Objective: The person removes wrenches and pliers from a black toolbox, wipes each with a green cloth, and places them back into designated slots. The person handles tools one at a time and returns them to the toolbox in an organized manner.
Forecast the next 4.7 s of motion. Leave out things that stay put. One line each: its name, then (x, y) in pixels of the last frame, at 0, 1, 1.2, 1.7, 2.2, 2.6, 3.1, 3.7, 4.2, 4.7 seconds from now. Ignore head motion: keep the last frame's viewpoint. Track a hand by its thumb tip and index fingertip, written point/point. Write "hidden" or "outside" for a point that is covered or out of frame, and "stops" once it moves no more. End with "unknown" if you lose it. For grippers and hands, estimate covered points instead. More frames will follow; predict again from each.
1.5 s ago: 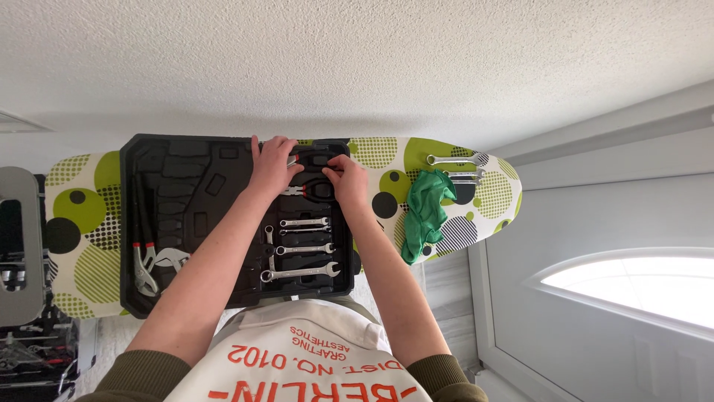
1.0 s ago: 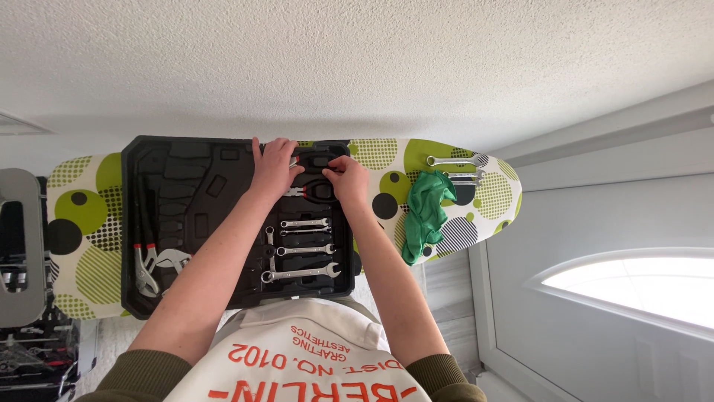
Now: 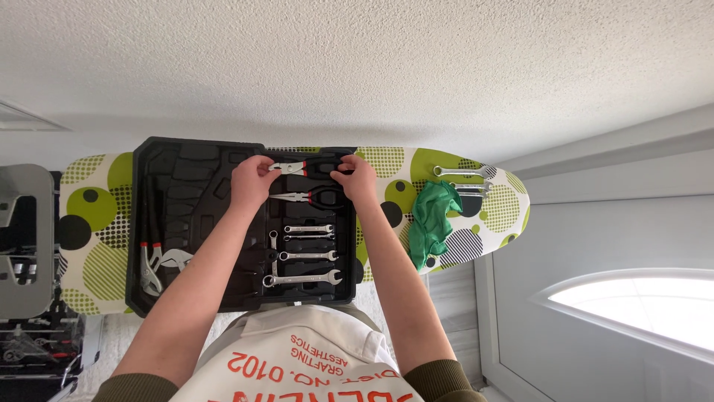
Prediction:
right hand: (334, 173)/(345, 159) (331, 158)/(344, 162) (332, 159)/(341, 162) (335, 163)/(339, 165) (336, 165)/(335, 167) (331, 165)/(334, 168) (331, 166)/(334, 170) (330, 167)/(333, 169) (333, 166)/(338, 169) (337, 169)/(349, 163)

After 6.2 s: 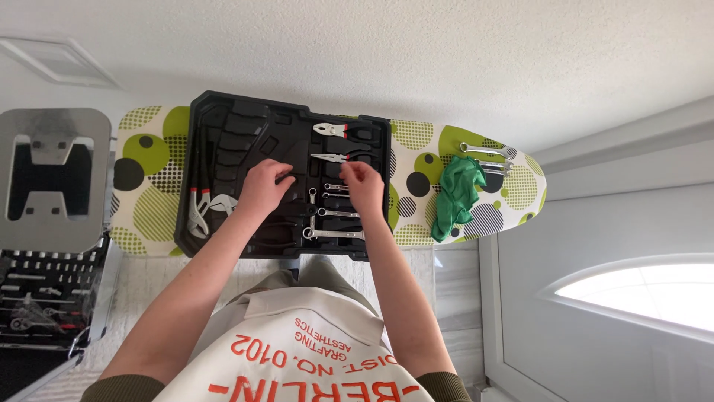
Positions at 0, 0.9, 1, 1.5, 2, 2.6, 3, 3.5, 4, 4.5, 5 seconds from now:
small silver combination wrench: (338, 186) (338, 186) (338, 186) (336, 184) (337, 181) (326, 179) (277, 171) (247, 172) (251, 173) (242, 167) (242, 167)
left hand: (292, 178)/(291, 168) (258, 213)/(259, 199) (257, 211)/(258, 198) (273, 199)/(276, 187) (320, 179)/(322, 167) (308, 175)/(311, 170) (253, 166)/(254, 159) (219, 165)/(218, 159) (223, 164)/(221, 160) (287, 182)/(282, 177) (320, 196)/(316, 197)
right hand: (343, 167)/(343, 167) (369, 181)/(370, 176) (364, 181)/(366, 175) (353, 188)/(357, 178) (354, 187)/(357, 178) (348, 178)/(349, 176) (300, 171)/(300, 167) (267, 171)/(267, 169) (270, 173)/(271, 171) (329, 174)/(330, 171) (365, 202)/(367, 201)

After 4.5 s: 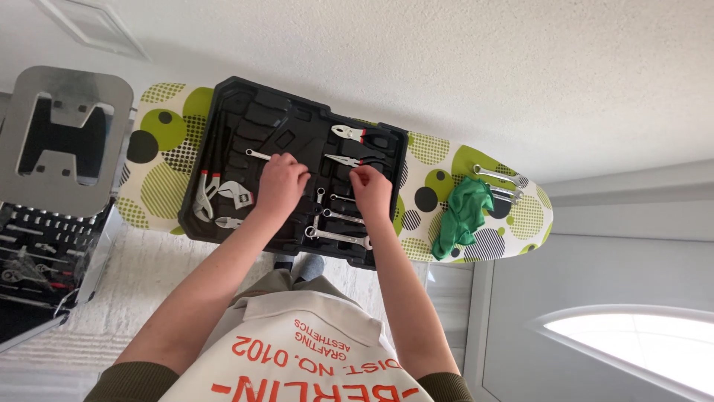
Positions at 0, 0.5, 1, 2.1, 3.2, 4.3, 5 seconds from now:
small silver combination wrench: (346, 199) (362, 197) (364, 197) (251, 175) (246, 172) (280, 172) (280, 172)
left hand: (309, 177)/(306, 172) (339, 195)/(335, 195) (339, 193)/(334, 192) (228, 169)/(225, 171) (225, 164)/(219, 170) (314, 202)/(309, 199) (323, 203)/(312, 207)
right hand: (353, 175)/(353, 172) (383, 207)/(385, 206) (384, 203)/(385, 201) (283, 184)/(285, 183) (277, 182)/(281, 181) (376, 209)/(377, 209) (365, 219)/(369, 216)

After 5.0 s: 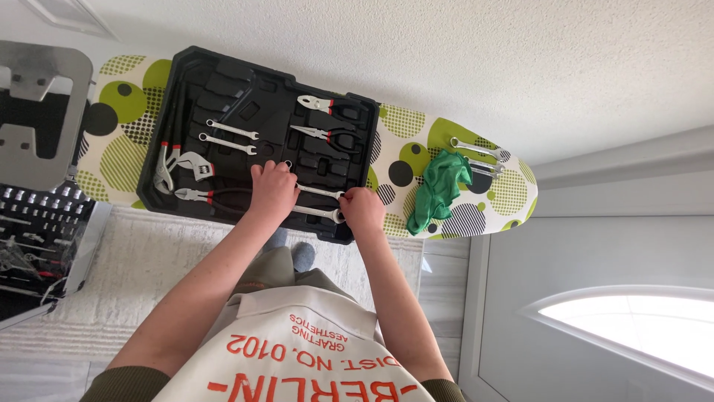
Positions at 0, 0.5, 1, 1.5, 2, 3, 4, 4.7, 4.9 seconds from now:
medium silver combination wrench: (319, 191) (319, 194) (334, 181) (271, 163) (224, 157) (233, 154) stops
adjustable wrench with black handle: (215, 171) (215, 171) (215, 171) (215, 171) (215, 171) (211, 166) (263, 179) (307, 193) (306, 192)
left hand: (298, 187)/(286, 190) (301, 186)/(283, 188) (306, 175)/(303, 173) (250, 154)/(249, 153) (219, 152)/(214, 147) (265, 187)/(264, 177) (288, 187)/(297, 182) (314, 194)/(316, 191) (314, 198)/(310, 189)
right hand: (342, 202)/(347, 199) (342, 203)/(345, 202) (359, 185)/(361, 185) (311, 170)/(311, 170) (275, 172)/(279, 172) (364, 167)/(357, 166) (370, 182)/(368, 180) (354, 200)/(360, 193) (353, 200)/(357, 195)

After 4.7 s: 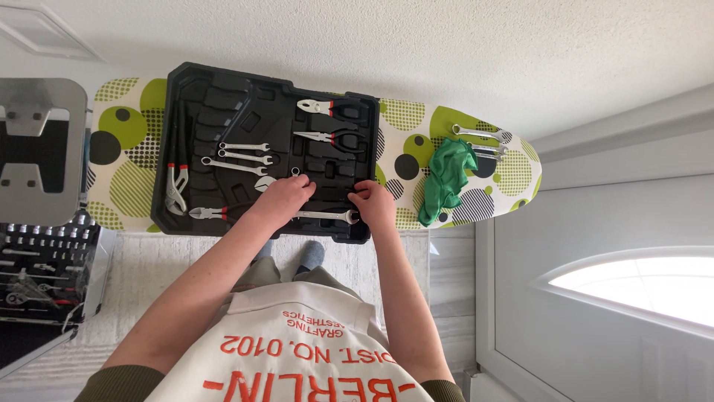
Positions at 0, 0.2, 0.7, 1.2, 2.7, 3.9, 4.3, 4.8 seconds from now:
large silver combination wrench: (324, 216) (324, 216) (324, 216) (324, 216) (324, 216) (324, 216) (324, 216) (306, 205)
adjustable wrench with black handle: (303, 194) (303, 193) (299, 189) (294, 188) (286, 187) (285, 183) (285, 183) (277, 182)
left hand: (311, 195)/(312, 191) (312, 198)/(307, 190) (304, 194)/(299, 186) (296, 192)/(297, 186) (292, 197)/(296, 179) (298, 188)/(294, 178) (291, 186)/(288, 176) (291, 207)/(292, 195)
right hand: (351, 197)/(357, 189) (351, 197)/(354, 191) (350, 195)/(352, 190) (344, 190)/(343, 182) (341, 190)/(340, 182) (344, 189)/(343, 181) (342, 188)/(343, 180) (343, 206)/(348, 198)

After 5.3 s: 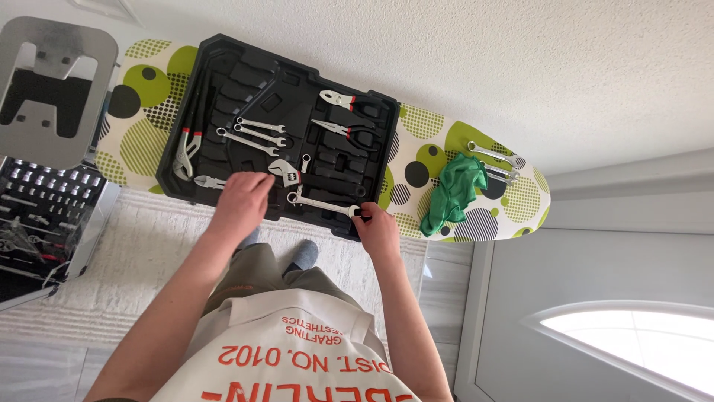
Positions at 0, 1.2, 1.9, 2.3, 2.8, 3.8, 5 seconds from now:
large silver combination wrench: (324, 205) (366, 208) (398, 179) (385, 181) (349, 192) (282, 199) (273, 198)
diagonal cutting pliers with black and red handles: (222, 185) (270, 202) (279, 203) (284, 202) (264, 141) (258, 127) (249, 128)
left hand: (268, 195)/(276, 179) (279, 195)/(275, 192) (283, 213)/(279, 204) (284, 209)/(279, 204) (273, 165)/(274, 147) (261, 149)/(269, 129) (256, 149)/(263, 130)
right hand: (355, 219)/(362, 209) (404, 208)/(402, 205) (432, 196)/(431, 195) (421, 196)/(419, 196) (386, 201)/(384, 200) (322, 200)/(320, 200) (306, 202)/(316, 198)

